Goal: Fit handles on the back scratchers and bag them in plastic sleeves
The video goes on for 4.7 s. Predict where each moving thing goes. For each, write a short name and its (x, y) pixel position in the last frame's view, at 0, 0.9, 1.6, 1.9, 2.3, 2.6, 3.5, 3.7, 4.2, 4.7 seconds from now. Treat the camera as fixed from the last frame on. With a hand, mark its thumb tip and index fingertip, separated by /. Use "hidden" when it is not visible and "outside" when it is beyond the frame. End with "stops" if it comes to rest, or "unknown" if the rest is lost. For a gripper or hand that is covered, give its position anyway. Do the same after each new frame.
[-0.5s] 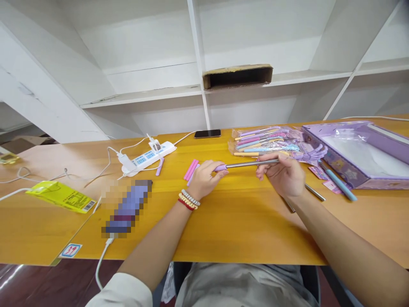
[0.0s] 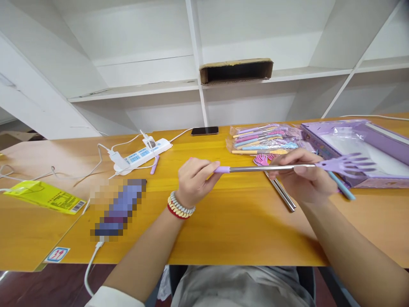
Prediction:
telescopic back scratcher with purple claw: (294, 167) (260, 205) (258, 204) (259, 203) (235, 174) (236, 179) (236, 183) (236, 185) (236, 184) (240, 177)
purple handle grip: (220, 170) (214, 177) (218, 185) (224, 188) (205, 171) (208, 176) hidden hidden hidden (223, 178)
left hand: (221, 173)/(219, 167) (223, 176)/(215, 180) (226, 183)/(216, 190) (229, 188)/(220, 192) (208, 170)/(203, 174) (208, 174)/(204, 177) (218, 180)/(215, 182) (219, 180)/(215, 182) (217, 181)/(214, 183) (229, 182)/(225, 175)
right hand: (299, 167)/(286, 164) (249, 201)/(241, 202) (245, 200)/(238, 204) (243, 200)/(236, 202) (249, 182)/(244, 175) (243, 184)/(238, 181) (236, 186)/(232, 186) (235, 186)/(232, 186) (236, 187)/(232, 186) (242, 175)/(242, 175)

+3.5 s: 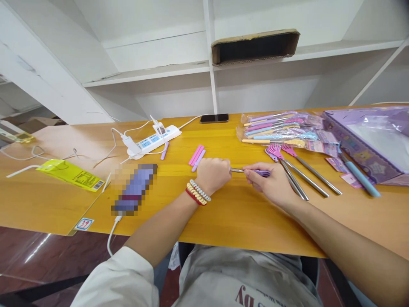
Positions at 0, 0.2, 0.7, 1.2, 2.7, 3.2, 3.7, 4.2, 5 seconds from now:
telescopic back scratcher with purple claw: (245, 171) (246, 173) (245, 173) (250, 165) (258, 135) (259, 132) (269, 134) (282, 137) (336, 141)
purple handle grip: hidden hidden hidden (232, 166) (166, 142) (163, 139) (162, 141) (177, 144) (199, 149)
left hand: (227, 168)/(223, 169) (228, 168)/(224, 170) (226, 169)/(222, 170) (238, 170)/(234, 163) (197, 142)/(199, 143) (189, 139)/(195, 139) (189, 142)/(196, 142) (187, 143)/(190, 143) (205, 149)/(199, 152)
right hand: (246, 174)/(241, 174) (245, 174)/(242, 174) (246, 175)/(241, 174) (253, 163)/(252, 164) (364, 120)/(365, 119) (396, 110)/(391, 116) (408, 116)/(406, 118) outside (311, 137)/(299, 142)

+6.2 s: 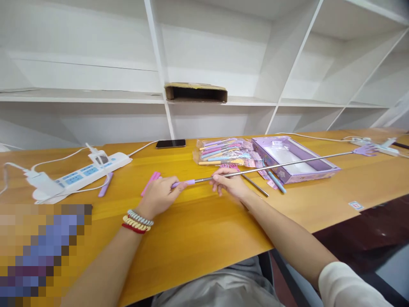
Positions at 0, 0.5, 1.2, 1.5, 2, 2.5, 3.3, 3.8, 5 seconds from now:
telescopic back scratcher with purple claw: (281, 165) (285, 165) (267, 161) (246, 158) (206, 158) (202, 158) (204, 161) (198, 174) (197, 157)
purple handle grip: (183, 184) (192, 189) (171, 177) (147, 169) (108, 169) (96, 171) (103, 170) (150, 177) (106, 164)
left hand: (182, 184)/(174, 192) (191, 189)/(183, 198) (173, 178)/(169, 179) (150, 165)/(140, 161) (134, 163)/(135, 164) (115, 164)/(117, 165) (105, 164)/(94, 167) (151, 172)/(138, 175) (100, 160)/(89, 163)
right hand: (216, 178)/(214, 177) (209, 187)/(211, 184) (233, 161)/(224, 165) (252, 153)/(245, 154) (251, 150)/(246, 152) (276, 146)/(276, 147) (267, 151)/(271, 152) (224, 167)/(222, 169) (255, 148)/(256, 154)

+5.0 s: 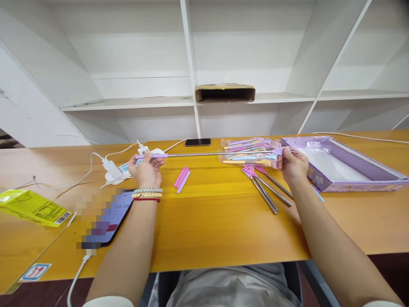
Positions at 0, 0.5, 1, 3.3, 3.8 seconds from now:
telescopic back scratcher with purple claw: (224, 153) (237, 157) (231, 171) (227, 157) (236, 161)
purple handle grip: (151, 156) (148, 160) (202, 171) (147, 162) (156, 169)
left hand: (147, 152)/(140, 155) (149, 157)/(141, 157) (204, 167)/(192, 167) (148, 160)/(143, 161) (153, 170)/(153, 166)
right hand: (286, 148)/(286, 154) (304, 147)/(306, 156) (240, 169)/(238, 174) (317, 144)/(315, 153) (320, 148)/(320, 154)

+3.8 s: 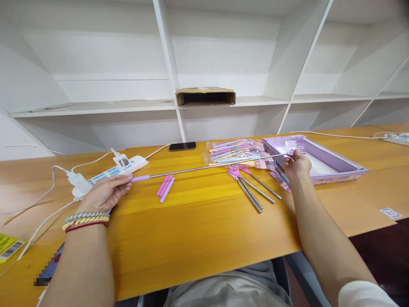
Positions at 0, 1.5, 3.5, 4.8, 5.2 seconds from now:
telescopic back scratcher with purple claw: (220, 165) (212, 175) (186, 159) (166, 162) (181, 157)
purple handle grip: (135, 180) (196, 188) (186, 177) (178, 182) (186, 186)
clear plastic sleeve: hidden hidden (205, 157) (205, 196) (206, 208)
left hand: (132, 181)/(131, 177) (203, 189)/(201, 193) (193, 177)/(192, 187) (195, 183)/(183, 180) (201, 191)/(191, 184)
right hand: (295, 148)/(295, 153) (284, 139)/(283, 141) (208, 172)/(214, 172) (211, 220)/(204, 211) (211, 191)/(208, 179)

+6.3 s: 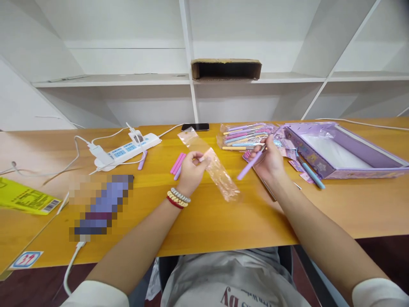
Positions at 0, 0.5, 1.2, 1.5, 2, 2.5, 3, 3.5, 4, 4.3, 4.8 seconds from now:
telescopic back scratcher with purple claw: (263, 148) (234, 166) (241, 157) (235, 162) (234, 180) (235, 175) (234, 179) (230, 177) (228, 170) stops
purple handle grip: (250, 165) (252, 191) (250, 185) (250, 187) (263, 194) (264, 193) (262, 207) (251, 206) (252, 198) hidden hidden
clear plastic sleeve: (212, 165) (214, 169) (230, 175) (224, 174) (208, 156) (210, 155) (209, 153) (207, 148) (209, 148) (202, 146) (208, 146)
left hand: (211, 159)/(203, 157) (206, 155)/(194, 146) (229, 177)/(227, 164) (222, 170)/(223, 169) (211, 162)/(212, 158) (215, 163)/(214, 159) (213, 162)/(214, 156) (208, 157)/(199, 152) (205, 155)/(205, 148) (212, 158)/(216, 153) (223, 167)/(225, 161)
right hand: (266, 135)/(259, 144) (228, 183)/(228, 178) (229, 166)/(233, 164) (226, 174)/(230, 167) (232, 182)/(231, 184) (233, 178)/(237, 181) (232, 180)/(238, 184) (228, 180)/(234, 185) (227, 174)/(231, 179) stops

